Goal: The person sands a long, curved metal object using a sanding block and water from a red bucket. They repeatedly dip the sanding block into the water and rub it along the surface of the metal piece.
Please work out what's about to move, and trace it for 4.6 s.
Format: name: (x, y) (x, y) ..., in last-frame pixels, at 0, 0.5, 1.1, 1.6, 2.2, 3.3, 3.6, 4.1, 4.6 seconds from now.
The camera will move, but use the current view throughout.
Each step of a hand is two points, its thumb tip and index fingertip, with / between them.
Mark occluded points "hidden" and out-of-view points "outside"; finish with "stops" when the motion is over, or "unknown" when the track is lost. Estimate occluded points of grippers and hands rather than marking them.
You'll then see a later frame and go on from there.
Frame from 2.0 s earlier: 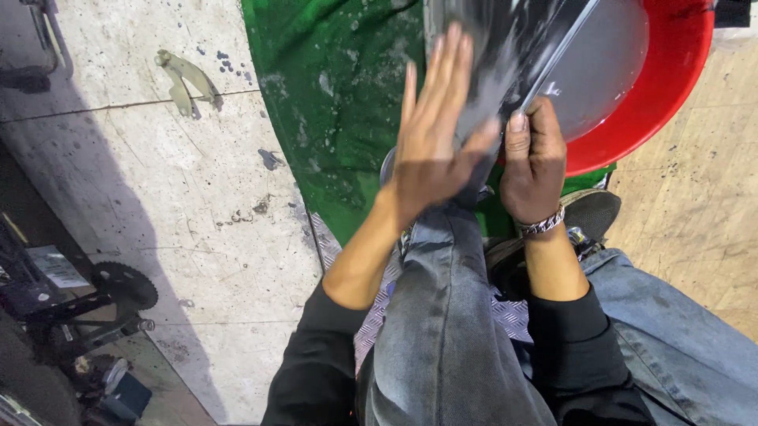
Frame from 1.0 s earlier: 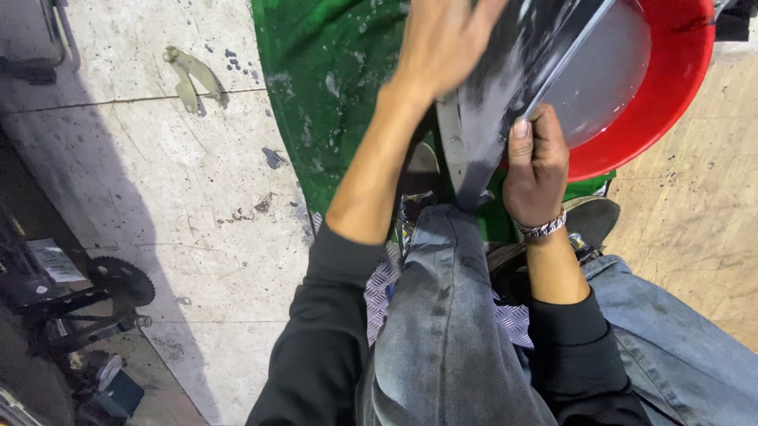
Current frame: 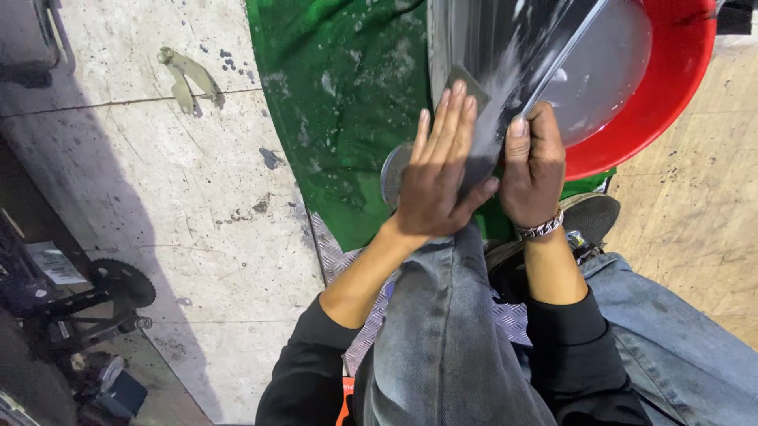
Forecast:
small gray sanding block: (467, 89) hidden hidden hidden (467, 22) (459, 53) (457, 61) (459, 50) hidden

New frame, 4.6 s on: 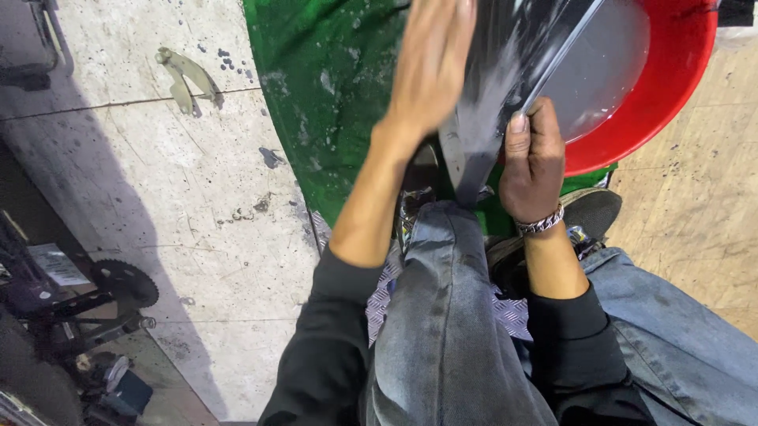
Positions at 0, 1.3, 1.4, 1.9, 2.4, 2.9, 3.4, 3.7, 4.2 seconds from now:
small gray sanding block: hidden hidden (532, 14) (526, 35) (519, 55) (513, 75) (530, 16) (477, 85) (467, 108)
right hand: (517, 117)/(508, 119) (512, 129)/(512, 118) (515, 132)/(509, 122) (514, 128)/(513, 116) (511, 131)/(511, 121) (513, 126)/(507, 123) (513, 138)/(507, 116) (518, 121)/(504, 124) (514, 128)/(505, 120)

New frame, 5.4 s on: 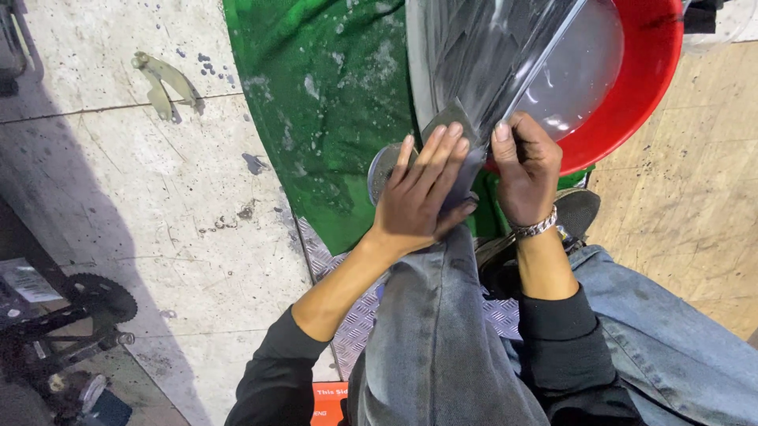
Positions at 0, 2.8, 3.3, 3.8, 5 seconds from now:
long curved dark metal panel: (481, 64) (484, 64) (488, 62) (483, 69) (468, 42)
small gray sanding block: (448, 127) hidden (455, 75) hidden hidden
left hand: (481, 196)/(466, 135) (492, 58)/(476, 3) (480, 150)/(466, 80) (498, 17)/outside (551, 83)/(549, 79)
right hand: (498, 128)/(492, 133) (495, 129)/(484, 127) (498, 127)/(490, 131) (495, 128)/(484, 133) (610, 81)/(585, 69)

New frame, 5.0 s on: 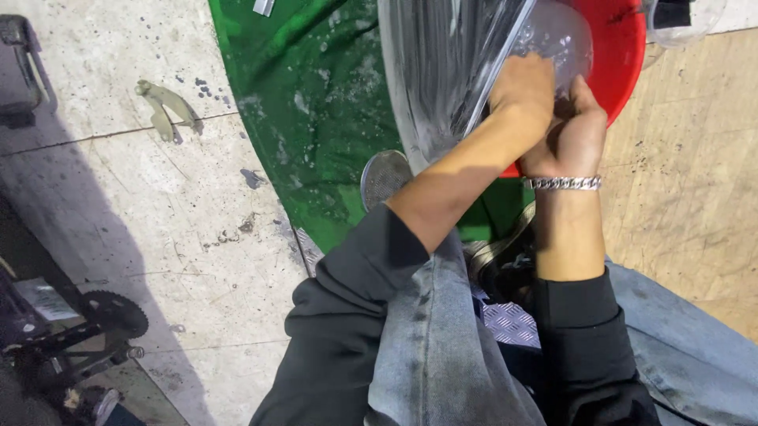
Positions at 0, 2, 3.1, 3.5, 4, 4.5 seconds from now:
long curved dark metal panel: (448, 53) (467, 72) (472, 68) stops
left hand: (531, 87)/(530, 84) (429, 11)/(427, 13) (429, 50)/outside (435, 67)/(396, 15) (432, 68)/(396, 15) (438, 72)/(394, 18)
right hand: (581, 83)/(556, 72) (486, 106)/(482, 136) (485, 111)/(482, 119) stops

